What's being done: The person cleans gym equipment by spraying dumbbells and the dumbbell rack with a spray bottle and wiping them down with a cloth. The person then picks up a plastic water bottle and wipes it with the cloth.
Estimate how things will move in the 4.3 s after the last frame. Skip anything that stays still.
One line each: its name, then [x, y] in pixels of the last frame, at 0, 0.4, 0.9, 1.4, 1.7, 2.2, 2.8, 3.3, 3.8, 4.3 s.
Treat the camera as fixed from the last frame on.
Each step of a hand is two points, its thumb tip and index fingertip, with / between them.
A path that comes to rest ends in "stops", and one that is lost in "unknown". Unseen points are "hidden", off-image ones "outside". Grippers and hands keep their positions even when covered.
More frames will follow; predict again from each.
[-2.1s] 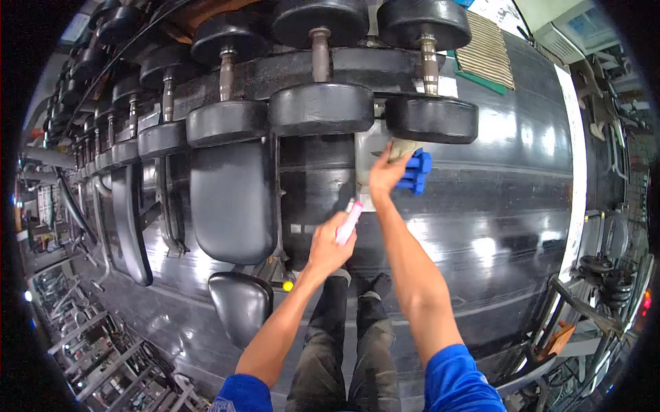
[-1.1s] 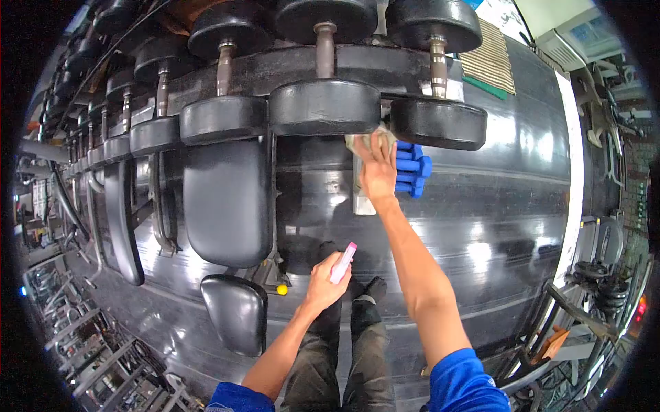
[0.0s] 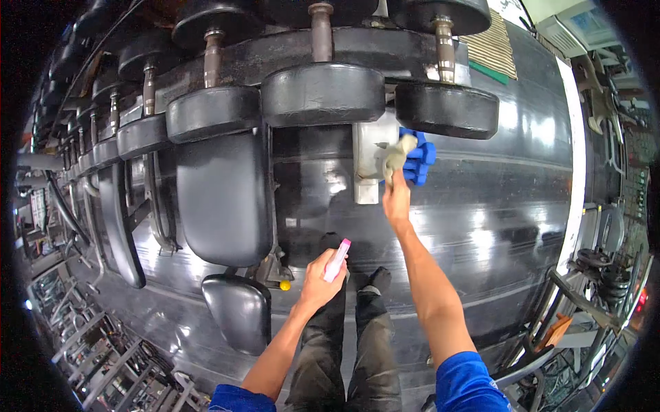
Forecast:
pink and white spray bottle: [336, 262] [327, 262] [320, 268] [313, 279] [307, 300] [330, 393] outside hidden hidden hidden
khaki cleaning cloth: [397, 156] [367, 180] [355, 131] [361, 161] [349, 172] [447, 324] outside [559, 405] hidden hidden
left hand: [344, 264]/[344, 257] [334, 264]/[333, 256] [327, 272]/[327, 265] [318, 281]/[317, 274] [314, 304]/[312, 298] [351, 405]/[349, 400] unknown
right hand: [389, 179]/[393, 163] [382, 187]/[391, 171] [353, 150]/[344, 134] [351, 177]/[350, 167] [346, 184]/[343, 176] [476, 321]/[452, 299] outside/[538, 406] outside/[556, 400] unknown

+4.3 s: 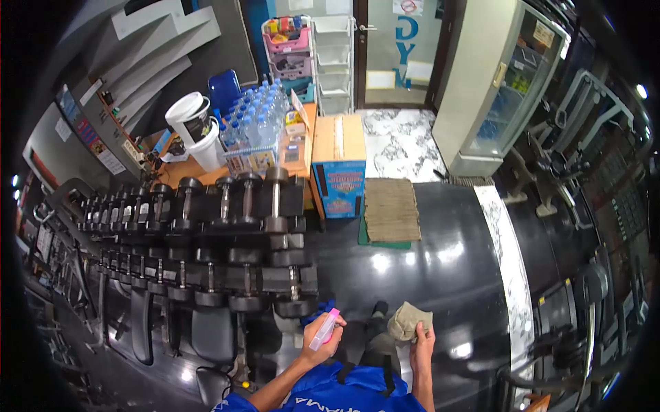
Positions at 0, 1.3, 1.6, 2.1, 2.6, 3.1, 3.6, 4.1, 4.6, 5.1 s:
pink and white spray bottle: [324, 330] [284, 130] [286, 139] stops
khaki cleaning cloth: [408, 321] [331, 121] [327, 115] [334, 108] [362, 93] [388, 81] [367, 63] [330, 53] [301, 60] [283, 62]
left hand: [341, 327]/[342, 322] [293, 123]/[282, 122] [294, 133]/[279, 131] [296, 134]/[276, 137] [338, 102]/[330, 97] [378, 74]/[376, 69] [356, 73]/[354, 72] [323, 66]/[322, 67] [300, 72]/[297, 72] [288, 75]/[283, 76]
right hand: [421, 322]/[419, 314] [336, 115]/[333, 118] [332, 108]/[329, 110] [338, 103]/[336, 105] [367, 89]/[364, 93] [391, 78]/[388, 81] [371, 57]/[369, 62] [335, 51]/[333, 51] [303, 58]/[297, 61] [282, 61]/[278, 63]

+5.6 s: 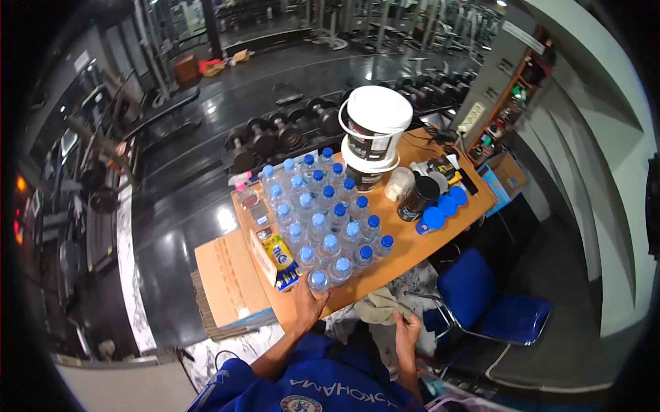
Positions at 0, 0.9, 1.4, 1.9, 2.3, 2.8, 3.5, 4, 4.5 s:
khaki cleaning cloth: [379, 307] [362, 307] [309, 318] [294, 319] [272, 315] [238, 309] [238, 310] [212, 306] [198, 298]
clear water bottle with light blue cap: [319, 282] [301, 309] [284, 325] [279, 328] [251, 325] [243, 316] [257, 326] [243, 322] [242, 315]
left hand: [330, 290]/[310, 271] [318, 318]/[297, 301] [298, 341]/[276, 314] [290, 346]/[266, 318] [257, 345]/[239, 313] [245, 338]/[234, 307] [255, 349]/[244, 315] [245, 340]/[235, 306] [244, 337]/[227, 302]
right hand: [394, 312]/[394, 308] [378, 296]/[373, 296] [322, 322]/[315, 297] [306, 313]/[301, 299] [270, 321]/[276, 286] [241, 309]/[250, 286] [246, 309]/[243, 301] [211, 312]/[213, 294] [202, 302]/[203, 284]

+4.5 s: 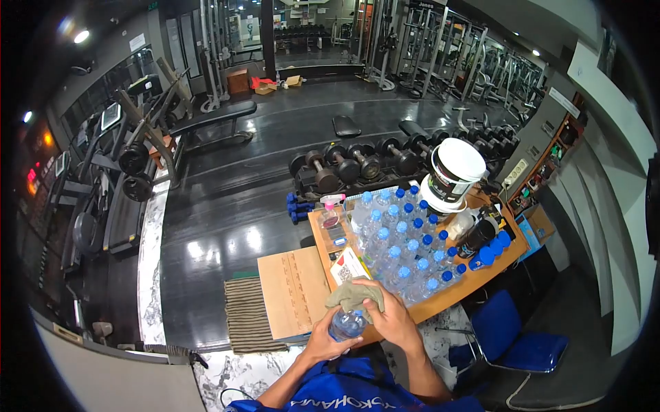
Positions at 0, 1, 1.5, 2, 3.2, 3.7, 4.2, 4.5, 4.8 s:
khaki cleaning cloth: [354, 296] [353, 307] [354, 291] [375, 329] [349, 300] [368, 307] [359, 309] [333, 309] [362, 301]
clear water bottle with light blue cap: [348, 322] [341, 315] [346, 339] [335, 325] [338, 343] [331, 335] [331, 327] [329, 320] [313, 297]
left hand: [361, 340]/[343, 307] [326, 298]/[335, 288] [343, 313]/[345, 299] [317, 302]/[345, 310] [324, 315]/[343, 318] [326, 326]/[340, 325] [321, 312]/[338, 315] [311, 302]/[333, 304] [281, 292]/[306, 281]
right hand: [362, 299]/[358, 283] [361, 330]/[348, 315] [351, 312]/[351, 292] [379, 318]/[375, 308] [350, 316]/[345, 293] [369, 305]/[377, 287] [362, 311]/[365, 294] [341, 316]/[337, 300] [375, 301]/[369, 294]

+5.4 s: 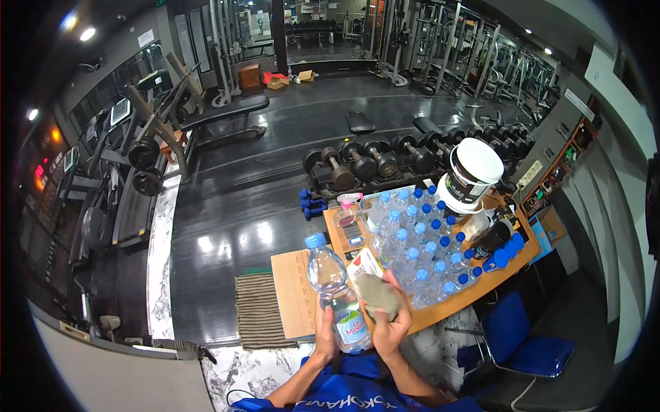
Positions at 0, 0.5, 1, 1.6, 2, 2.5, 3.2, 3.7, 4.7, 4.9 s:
khaki cleaning cloth: [377, 295] [348, 361] [345, 325] [339, 305] [334, 314] [346, 300] [331, 298] [356, 315] [334, 348] [352, 337]
clear water bottle with light blue cap: [336, 295] [318, 289] [324, 294] [327, 304] [323, 305] [325, 309] [327, 305] [322, 303] [312, 300] [307, 300]
left hand: [323, 306]/[335, 291] [303, 293]/[324, 291] [303, 296]/[335, 294] [309, 306]/[332, 299] [313, 310]/[332, 305] [301, 309]/[331, 302] [306, 304]/[329, 295] [305, 303]/[324, 295] [294, 301]/[325, 297] [296, 298]/[321, 291]
right hand: [380, 301]/[386, 282] [362, 353]/[348, 340] [359, 334]/[340, 324] [352, 304]/[359, 283] [347, 328]/[341, 310] [361, 308]/[355, 289] [351, 308]/[339, 290] [367, 318]/[358, 303] [345, 353]/[329, 349] [361, 340]/[352, 326]

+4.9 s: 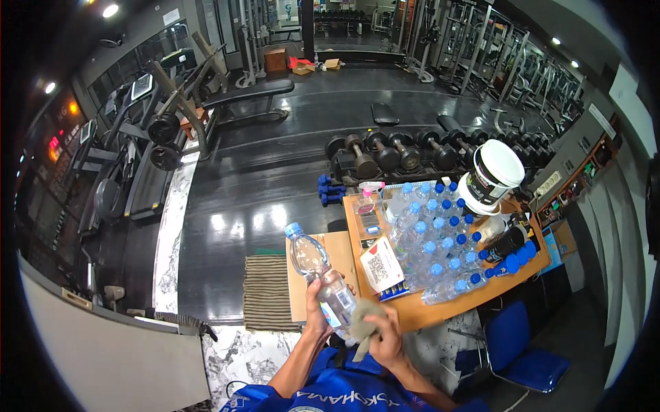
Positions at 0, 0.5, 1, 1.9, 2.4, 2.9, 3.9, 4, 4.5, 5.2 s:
khaki cleaning cloth: [365, 323] [361, 353] [374, 322] [379, 307] [374, 306] [373, 308] [373, 309] [345, 308] [345, 310] [367, 292]
clear water bottle with light blue cap: [324, 281] [329, 284] [328, 277] [325, 281] [320, 280] [321, 280] [326, 280] [325, 276] [322, 278] [314, 291]
left hand: [313, 278]/[339, 274] [353, 305]/[337, 271] [340, 283]/[330, 269] [295, 259]/[328, 261] [292, 263]/[319, 262] [292, 262]/[320, 262] [298, 262]/[328, 262] [300, 262]/[329, 263] [295, 262]/[327, 264] [289, 274]/[315, 275]
right hand: [373, 327]/[366, 312] [354, 324]/[341, 334] [376, 328]/[371, 317] [374, 315]/[384, 303] [381, 308]/[388, 297] [375, 306]/[388, 295] [366, 320]/[373, 310] [350, 322]/[346, 317] [344, 320]/[338, 315] [369, 292]/[376, 273]

